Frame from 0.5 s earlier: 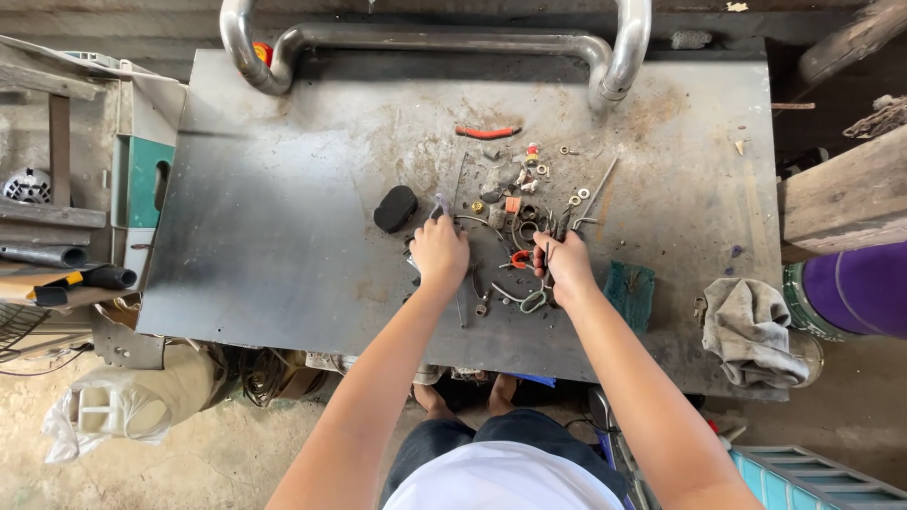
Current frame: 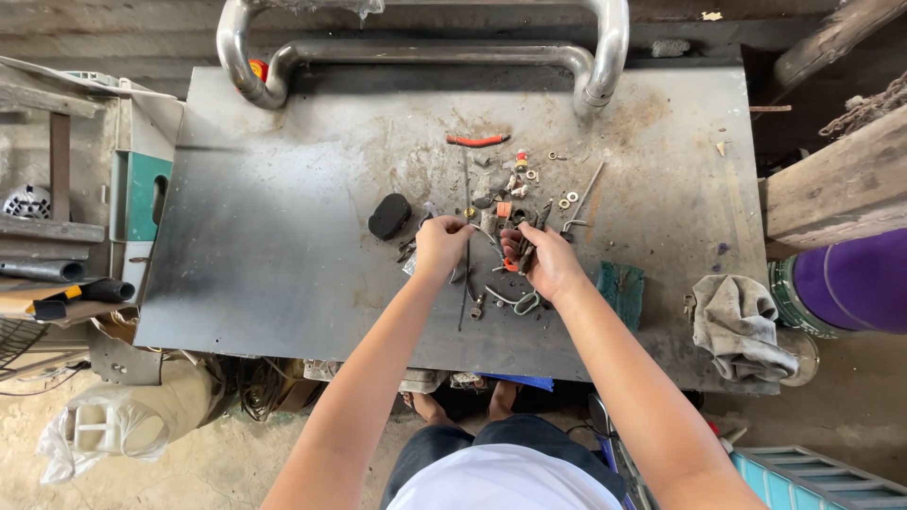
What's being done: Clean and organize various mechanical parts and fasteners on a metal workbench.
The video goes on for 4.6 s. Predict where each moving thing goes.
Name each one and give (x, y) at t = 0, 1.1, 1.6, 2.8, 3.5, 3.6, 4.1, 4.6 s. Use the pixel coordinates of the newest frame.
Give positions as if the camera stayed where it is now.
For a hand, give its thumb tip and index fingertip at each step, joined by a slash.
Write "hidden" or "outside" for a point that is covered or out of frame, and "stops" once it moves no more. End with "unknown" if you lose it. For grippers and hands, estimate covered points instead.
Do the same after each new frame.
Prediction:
bunch of dark slender hand tools: (533, 238) outside hidden hidden outside outside outside outside
long thin metal rod: (466, 238) (544, 402) outside outside outside outside outside outside
left hand: (470, 227)/(464, 226) (551, 375)/(552, 353) outside outside outside outside outside outside
right hand: (524, 224)/(516, 223) (601, 379)/(591, 367) outside outside outside outside outside outside

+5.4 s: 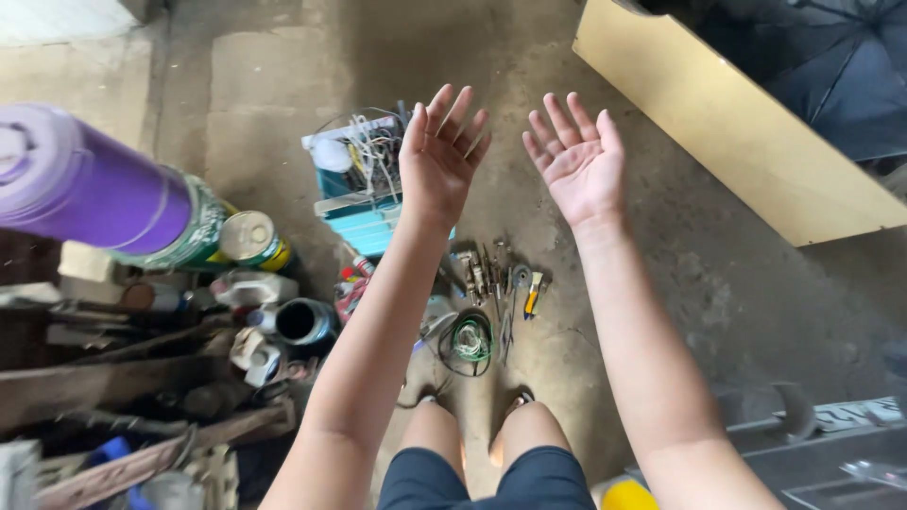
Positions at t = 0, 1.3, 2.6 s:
left hand: (420, 107)/(449, 87) outside outside
right hand: (604, 111)/(572, 97) outside outside

